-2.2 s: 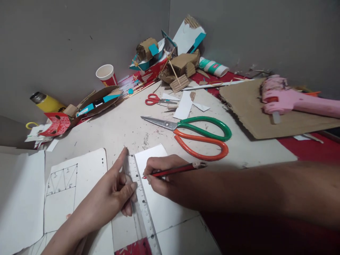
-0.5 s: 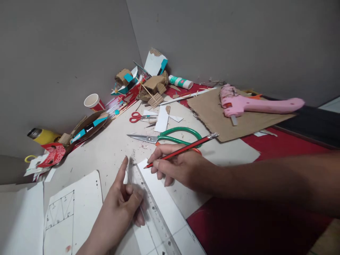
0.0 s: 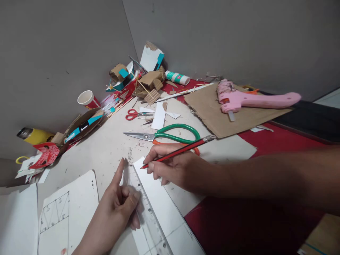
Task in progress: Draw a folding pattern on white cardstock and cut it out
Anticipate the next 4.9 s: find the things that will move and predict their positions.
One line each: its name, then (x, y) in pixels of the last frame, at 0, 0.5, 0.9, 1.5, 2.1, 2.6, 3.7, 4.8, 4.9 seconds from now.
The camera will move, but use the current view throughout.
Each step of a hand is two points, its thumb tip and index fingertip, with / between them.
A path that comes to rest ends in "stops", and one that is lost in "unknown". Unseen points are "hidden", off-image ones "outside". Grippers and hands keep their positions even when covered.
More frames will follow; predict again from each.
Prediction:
red pencil: (178, 152) (176, 165) (175, 165) (176, 168) (176, 172) (174, 174) (177, 180) (181, 147) (183, 145)
clear plastic ruler: (147, 212) (147, 214) (145, 212) (149, 216) (150, 220) (150, 220) (150, 219) (164, 208) (164, 207)
left hand: (141, 186)/(121, 162) (141, 188)/(121, 164) (140, 187)/(121, 165) (140, 187)/(122, 163) (141, 190)/(122, 163) (141, 190)/(122, 162) (142, 189)/(122, 163) (154, 178)/(129, 155) (155, 178)/(130, 154)
right hand: (151, 167)/(147, 166) (150, 178)/(145, 179) (146, 178)/(144, 178) (152, 182)/(150, 185) (154, 186)/(152, 190) (153, 187)/(151, 192) (152, 188)/(153, 192) (151, 161)/(151, 161) (151, 159)/(151, 159)

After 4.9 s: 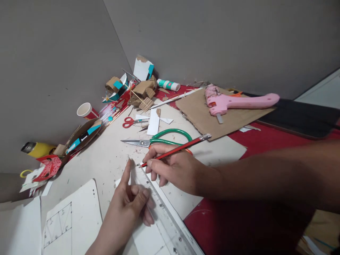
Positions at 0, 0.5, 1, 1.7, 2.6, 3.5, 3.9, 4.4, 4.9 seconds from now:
red pencil: (175, 150) (175, 148) (172, 153) (170, 159) (168, 160) (170, 152) (167, 154) (166, 153) (166, 162)
clear plastic ruler: (163, 212) (162, 211) (166, 218) (167, 219) (167, 220) (161, 216) (157, 211) (158, 209) (163, 216)
left hand: (151, 184)/(128, 162) (152, 184)/(128, 162) (155, 188)/(128, 163) (154, 188)/(130, 163) (155, 188)/(129, 163) (145, 185)/(120, 163) (149, 187)/(123, 166) (151, 188)/(127, 165) (152, 187)/(127, 166)
right hand: (146, 166)/(146, 166) (150, 162)/(147, 163) (156, 171)/(154, 175) (158, 177)/(160, 182) (157, 177)/(159, 182) (156, 172)/(154, 176) (156, 172)/(154, 175) (157, 173)/(155, 175) (159, 181)/(159, 185)

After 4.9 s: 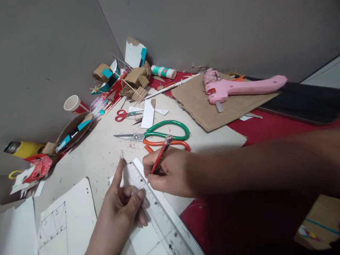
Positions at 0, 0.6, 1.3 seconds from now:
red pencil: (160, 157) (162, 159) (163, 169)

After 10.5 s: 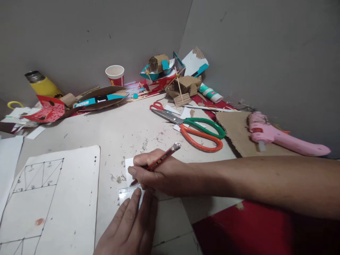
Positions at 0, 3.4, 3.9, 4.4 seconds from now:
red pencil: (156, 164) (226, 202) (224, 200) (246, 195)
clear plastic ruler: (151, 193) (167, 188) (168, 187) (162, 189)
right hand: (129, 173)/(146, 184) (193, 185)/(185, 183) (194, 185)/(185, 183) (196, 184)/(185, 183)

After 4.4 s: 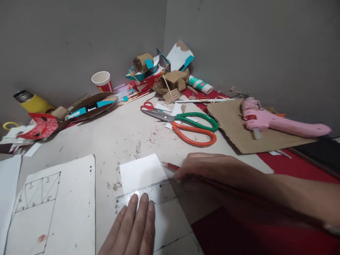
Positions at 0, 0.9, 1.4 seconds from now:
red pencil: (234, 193) (150, 169) (142, 168)
clear plastic ruler: (157, 193) (151, 197) (152, 197)
right hand: (186, 185)/(175, 185) (124, 190)/(137, 193) (123, 189)/(137, 191)

